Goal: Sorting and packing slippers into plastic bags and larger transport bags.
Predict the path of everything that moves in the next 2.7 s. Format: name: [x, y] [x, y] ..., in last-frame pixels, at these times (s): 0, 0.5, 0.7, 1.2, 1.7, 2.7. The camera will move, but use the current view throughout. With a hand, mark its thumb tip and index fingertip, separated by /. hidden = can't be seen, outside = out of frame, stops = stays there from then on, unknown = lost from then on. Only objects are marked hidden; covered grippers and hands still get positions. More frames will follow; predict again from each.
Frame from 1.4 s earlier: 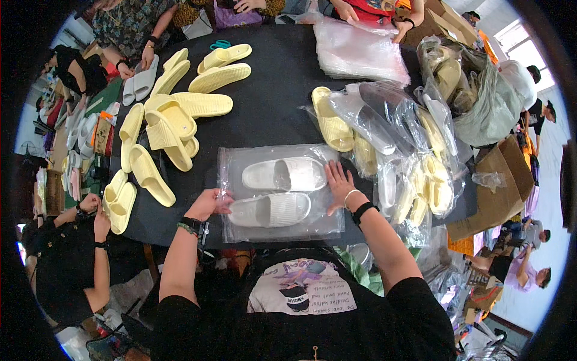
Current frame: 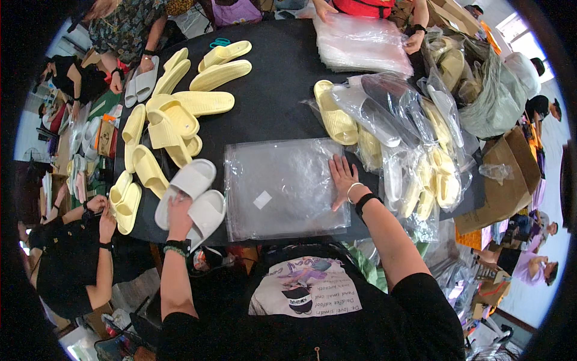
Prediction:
pair of white slippers: [191, 204] [238, 188] [301, 195] [240, 191] [158, 156] [140, 147]
left hand: [188, 210]/[191, 203] [239, 193]/[236, 181] [301, 197]/[304, 189] [237, 194]/[238, 185] [151, 160]/[150, 152] [218, 179]/[208, 158]
right hand: [338, 210]/[332, 161] [332, 221]/[336, 172] [332, 229]/[338, 181] [332, 227]/[339, 178] [334, 228]/[342, 179] [430, 141]/[453, 128]

